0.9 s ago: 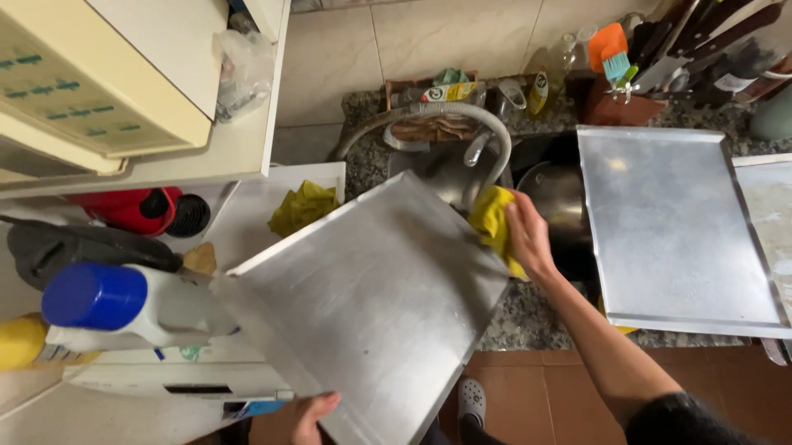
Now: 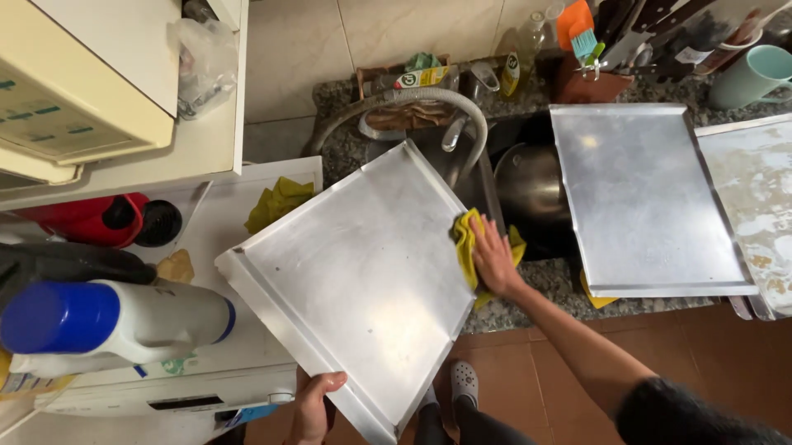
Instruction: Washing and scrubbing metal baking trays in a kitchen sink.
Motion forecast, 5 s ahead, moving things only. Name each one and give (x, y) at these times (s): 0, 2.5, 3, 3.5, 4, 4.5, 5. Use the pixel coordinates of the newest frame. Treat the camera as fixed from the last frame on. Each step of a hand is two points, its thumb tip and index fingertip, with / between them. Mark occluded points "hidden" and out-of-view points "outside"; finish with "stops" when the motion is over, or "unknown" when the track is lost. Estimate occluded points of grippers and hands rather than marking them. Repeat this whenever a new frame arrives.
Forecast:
metal baking tray with brown-stained underside: (356, 287) hidden (401, 296) (384, 299) (399, 297) (392, 297) (397, 290)
yellow cleaning cloth: (474, 250) (590, 263) (371, 322) (429, 297) (361, 323) (410, 226) (402, 252)
right hand: (473, 247)/(472, 215) (603, 230)/(583, 232) (368, 324)/(369, 252) (423, 294)/(414, 262) (323, 333)/(306, 297) (395, 216)/(392, 189) (390, 270)/(381, 237)

